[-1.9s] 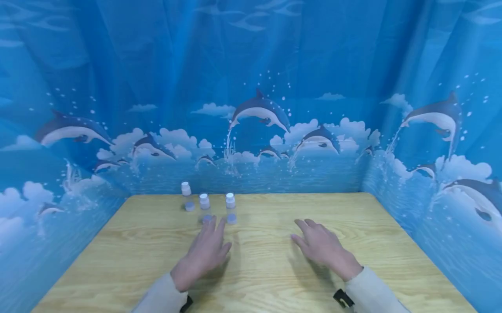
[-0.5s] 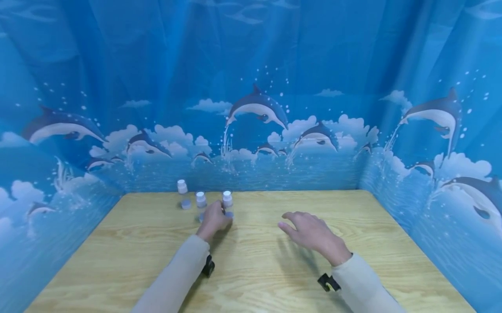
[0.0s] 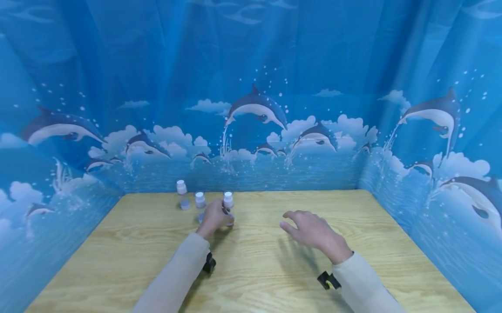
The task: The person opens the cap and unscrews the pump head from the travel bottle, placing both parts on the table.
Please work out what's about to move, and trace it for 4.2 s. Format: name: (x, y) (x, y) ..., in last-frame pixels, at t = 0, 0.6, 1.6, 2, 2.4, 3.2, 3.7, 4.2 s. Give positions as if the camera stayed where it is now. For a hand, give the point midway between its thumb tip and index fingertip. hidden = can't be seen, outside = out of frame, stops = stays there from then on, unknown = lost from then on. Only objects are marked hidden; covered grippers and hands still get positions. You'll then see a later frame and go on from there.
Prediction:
clear travel bottle: (229, 210) (225, 223) (228, 248) (228, 249) (229, 250) (235, 254) (239, 257) (242, 258)
clear plastic cap: (228, 196) (232, 206) (244, 233) (243, 235) (247, 235) (255, 244) (258, 248) (263, 249)
white pump head: (228, 199) (231, 209) (240, 237) (239, 238) (242, 238) (251, 246) (254, 249) (258, 251)
left hand: (230, 217) (227, 231) (227, 256) (226, 256) (228, 256) (234, 260) (239, 262) (243, 264)
right hand: (281, 222) (281, 230) (282, 229) (281, 230) (281, 231) (274, 237) (258, 243) (255, 252)

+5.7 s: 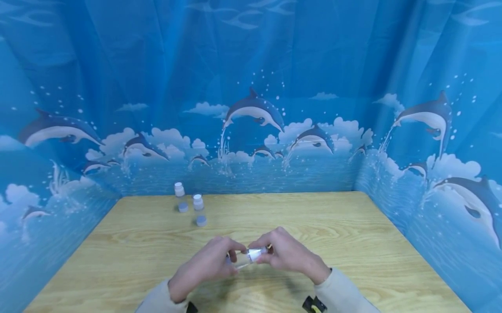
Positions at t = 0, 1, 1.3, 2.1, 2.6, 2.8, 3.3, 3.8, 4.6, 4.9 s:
clear plastic cap: (260, 253) (260, 244) (260, 244) (262, 245) (262, 245) (263, 244) (266, 243) (272, 239) (283, 231) (287, 228)
white pump head: (256, 254) (249, 248) stops
left hand: (242, 265) (234, 260) stops
right hand: (251, 258) (258, 246) (258, 246) (259, 246) (259, 246) (260, 245) (263, 244) (268, 241) (281, 233) (284, 231)

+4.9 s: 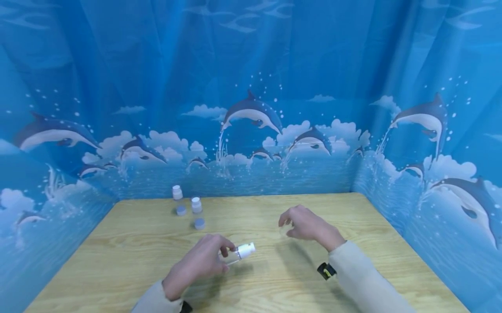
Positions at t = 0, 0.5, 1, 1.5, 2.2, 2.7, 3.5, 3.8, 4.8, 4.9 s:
clear plastic cap: (286, 230) (292, 223) (297, 219) (303, 218) (317, 219) (323, 220) stops
right hand: (283, 233) (289, 227) (295, 222) (303, 219) (316, 218) (322, 220) (323, 221) (324, 222) (319, 218) (316, 217)

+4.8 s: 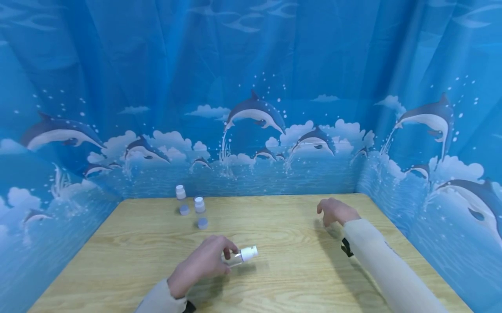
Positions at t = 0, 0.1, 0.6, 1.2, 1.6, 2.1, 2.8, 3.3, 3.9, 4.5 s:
right hand: (323, 219) (319, 217) (303, 215) (285, 219) (280, 224) (274, 231) (274, 237) (275, 242) (265, 246) (256, 252)

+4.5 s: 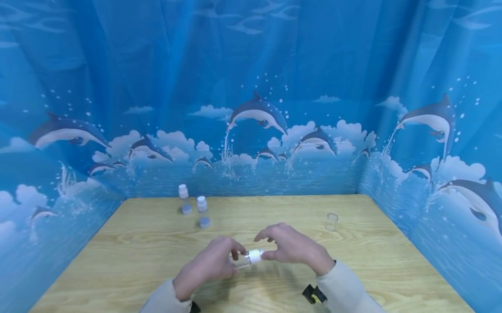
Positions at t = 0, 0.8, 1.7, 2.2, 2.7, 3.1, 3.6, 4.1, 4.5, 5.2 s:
white pump head: (256, 256) (256, 256) (257, 255) (258, 256) (255, 254) (253, 253) (250, 252) (252, 249) (253, 245) (253, 245)
right hand: (257, 250) (257, 252) (252, 261) (251, 263) (248, 258) (247, 256) (245, 254) (246, 253) (245, 247) (247, 249)

